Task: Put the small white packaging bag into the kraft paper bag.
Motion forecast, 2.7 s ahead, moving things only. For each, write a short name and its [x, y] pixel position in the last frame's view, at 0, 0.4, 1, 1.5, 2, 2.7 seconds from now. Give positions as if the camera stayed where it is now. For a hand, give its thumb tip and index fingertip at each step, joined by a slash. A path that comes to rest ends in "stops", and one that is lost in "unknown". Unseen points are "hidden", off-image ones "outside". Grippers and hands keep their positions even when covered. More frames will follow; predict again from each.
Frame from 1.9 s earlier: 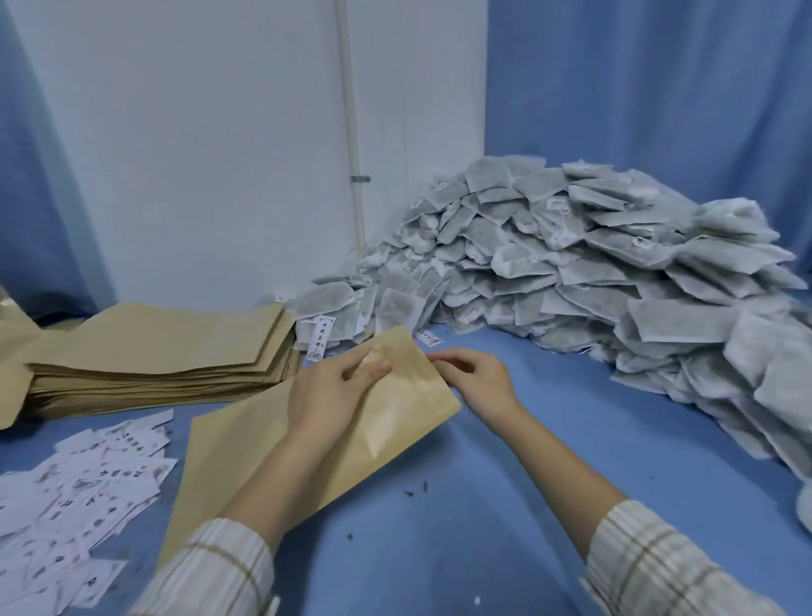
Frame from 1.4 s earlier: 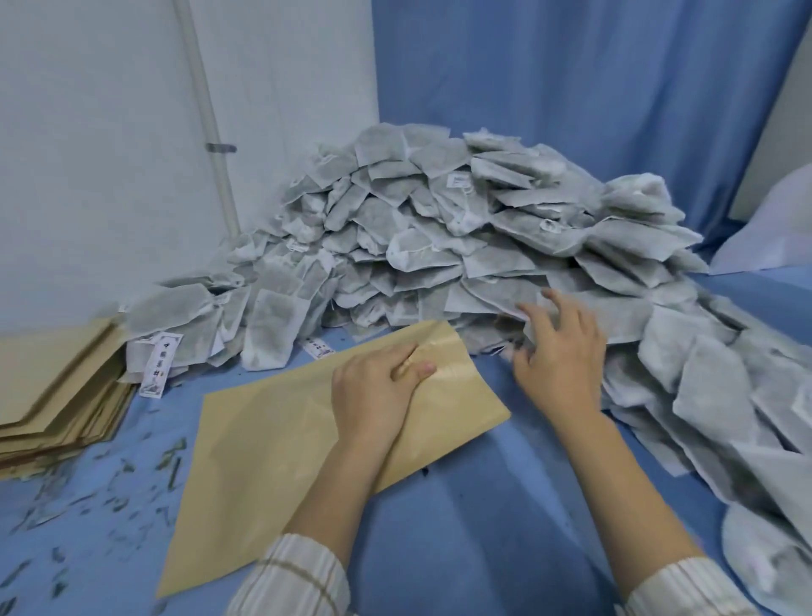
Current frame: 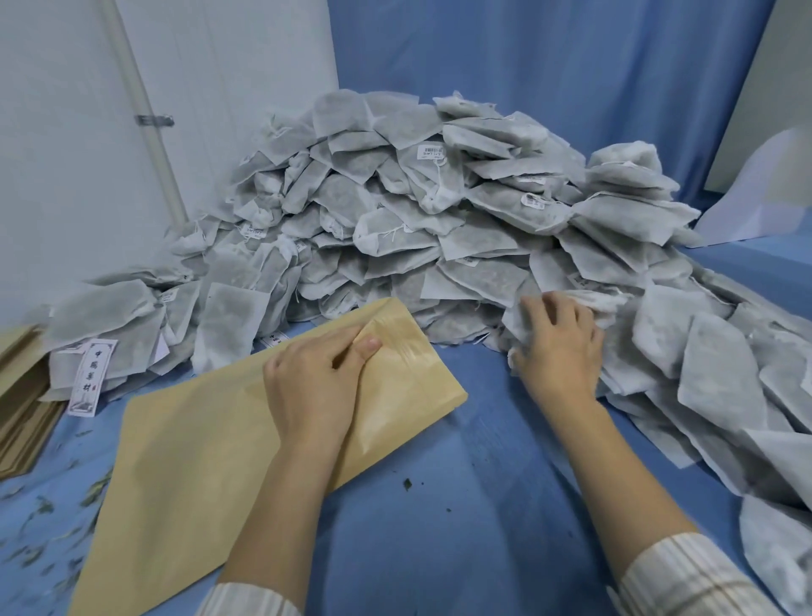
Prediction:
kraft paper bag with window: [260, 451] [253, 449] [263, 448] [239, 444] stops
small white sachet: [539, 318] [464, 324] hidden hidden hidden hidden
small white sachet: hidden [452, 287] [452, 287] [445, 314] hidden hidden
left hand: [370, 327]/[369, 320] [362, 325]/[365, 334] [374, 331]/[374, 321] [342, 324]/[339, 318] [354, 329]/[358, 322] [343, 325]/[343, 315]
right hand: [524, 342]/[533, 303] [510, 291]/[507, 287] [421, 333]/[405, 332] [455, 295]/[494, 286] [390, 382]/[380, 389] [481, 323]/[479, 290]

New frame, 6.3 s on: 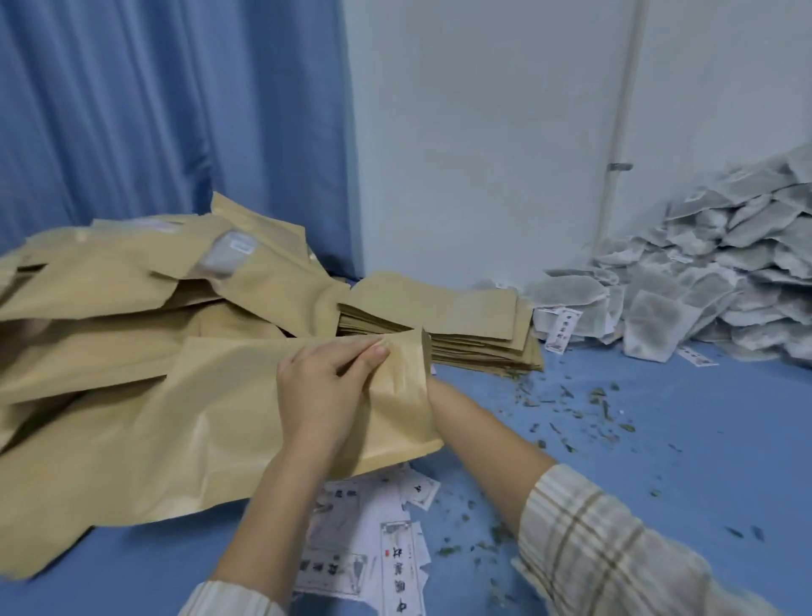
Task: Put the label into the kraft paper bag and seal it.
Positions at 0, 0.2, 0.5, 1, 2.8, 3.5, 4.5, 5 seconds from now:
kraft paper bag with window: [266, 425] [221, 449] [224, 455] [225, 457] [528, 314] [712, 259] [786, 318] [763, 306]
left hand: [381, 340]/[386, 332] [331, 354]/[335, 351] [336, 356]/[338, 355] [340, 360]/[338, 356] [487, 329]/[539, 240] [533, 131]/[532, 142] [596, 163]/[604, 200] [577, 179]/[575, 224]

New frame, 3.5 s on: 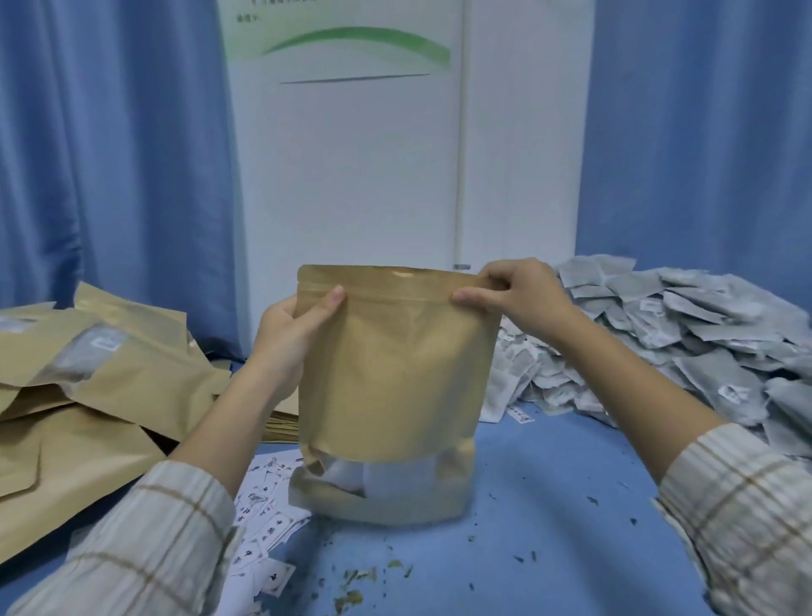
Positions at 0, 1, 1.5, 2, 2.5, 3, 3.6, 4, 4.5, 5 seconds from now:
kraft paper bag with window: [391, 394] [455, 412] [431, 409] [414, 428] [393, 409] [426, 404] [431, 398] [415, 387] [337, 353] outside
left hand: [339, 287]/[344, 290] [392, 300]/[400, 324] [380, 311]/[372, 347] [349, 304]/[340, 318] [329, 304]/[319, 320] [358, 299]/[348, 340] [394, 325]/[387, 357] [388, 283]/[382, 303] [324, 434]/[301, 455] [138, 429]/[169, 439]
right hand: [449, 295]/[474, 303] [387, 255]/[420, 294] [367, 258]/[394, 291] [417, 268]/[454, 306] [438, 265]/[475, 310] [349, 259]/[385, 304] [444, 242]/[473, 297] [485, 387]/[474, 370] [409, 388]/[418, 369] [121, 405]/[148, 402]

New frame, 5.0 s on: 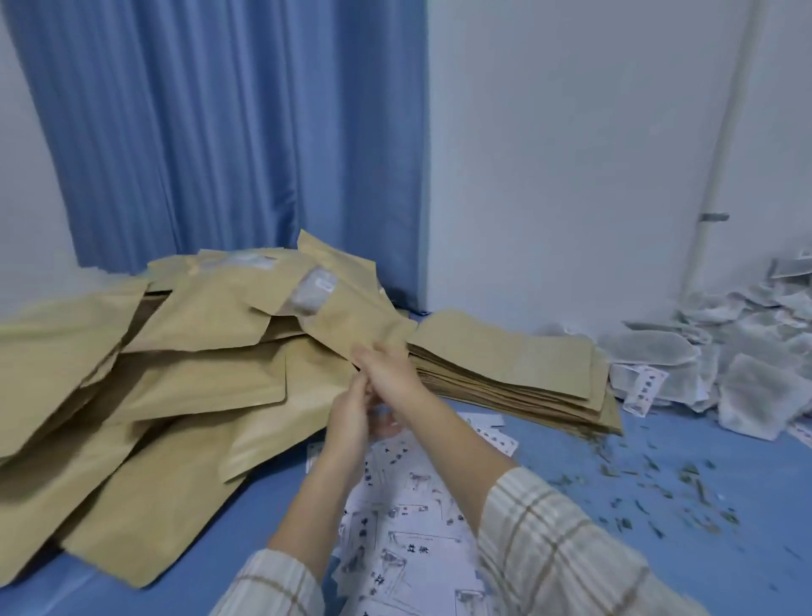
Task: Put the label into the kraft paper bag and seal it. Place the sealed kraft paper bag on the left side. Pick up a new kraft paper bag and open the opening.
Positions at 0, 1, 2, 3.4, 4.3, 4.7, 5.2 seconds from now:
kraft paper bag with window: [505, 353] [499, 356] [488, 528] [509, 547] [578, 558] [561, 540] [642, 570]
left hand: [367, 370]/[392, 385] [489, 378]/[487, 366] [680, 566]/[577, 427] [582, 514]/[585, 535] [687, 492]/[674, 517] [704, 530]/[693, 478] [772, 556]/[767, 524]
right hand: [351, 344]/[366, 344] [540, 416]/[520, 390] [594, 487]/[593, 487] [624, 523]/[627, 535] unknown

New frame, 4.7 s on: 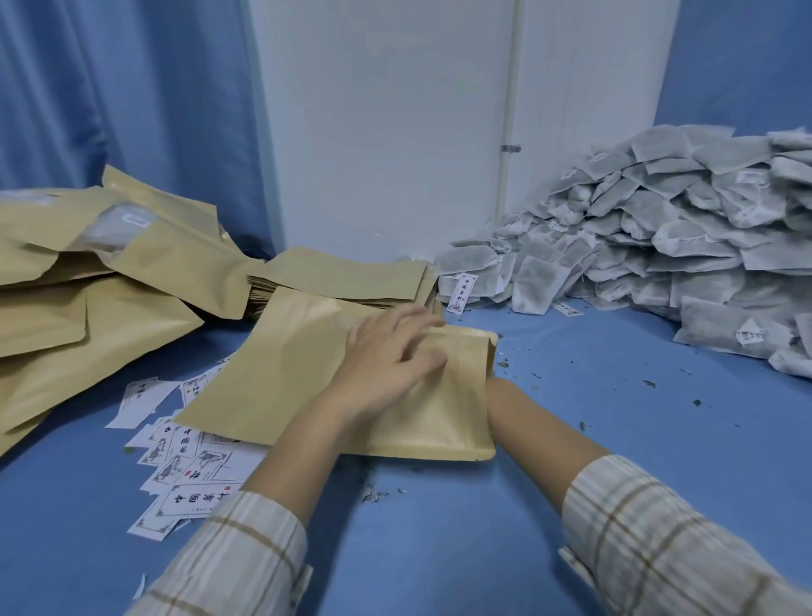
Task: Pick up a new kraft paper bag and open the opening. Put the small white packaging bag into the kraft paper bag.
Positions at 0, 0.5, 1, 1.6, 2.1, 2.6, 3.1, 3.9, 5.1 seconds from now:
kraft paper bag with window: [343, 378] [399, 381] [389, 375] [526, 355] [518, 350] [542, 347] [547, 350] [570, 341] [586, 345]
small white sachet: [733, 329] [733, 329] [733, 329] [723, 319] [673, 313] hidden hidden hidden hidden
left hand: [445, 346]/[450, 319] [472, 343]/[475, 327] [478, 315]/[480, 297] [607, 297]/[596, 312] [599, 297]/[597, 304] [630, 304]/[630, 303] [639, 309]/[637, 306] [657, 311]/[662, 310] [674, 309]/[676, 309]

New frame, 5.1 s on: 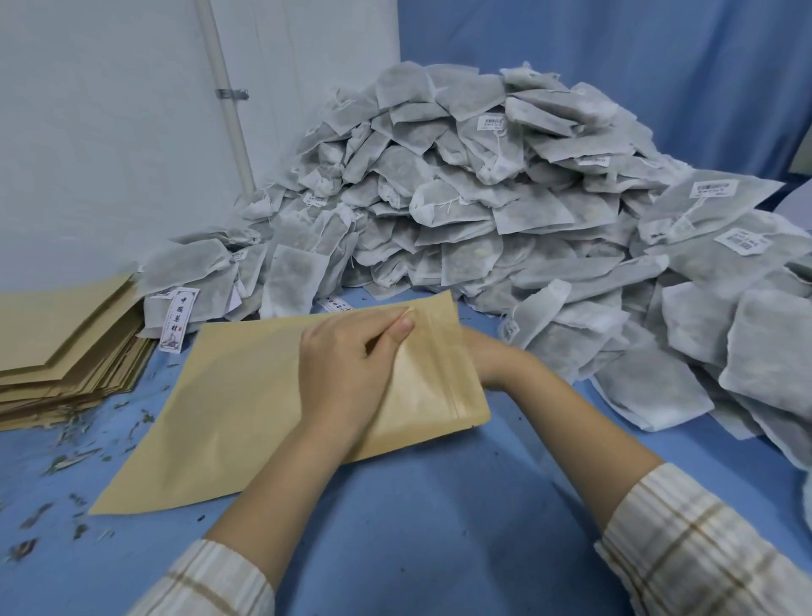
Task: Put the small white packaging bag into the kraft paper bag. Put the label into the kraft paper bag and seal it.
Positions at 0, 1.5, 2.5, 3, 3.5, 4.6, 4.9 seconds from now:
kraft paper bag with window: [298, 396] [254, 405] [306, 390] [260, 363] hidden hidden hidden
small white sachet: [535, 318] [552, 357] hidden hidden hidden hidden hidden
left hand: [406, 314]/[413, 312] [374, 313]/[381, 310] [415, 319]/[424, 315] [398, 284]/[408, 277] outside outside outside
right hand: [417, 356]/[405, 360] [566, 358]/[500, 344] [416, 351]/[416, 370] unknown

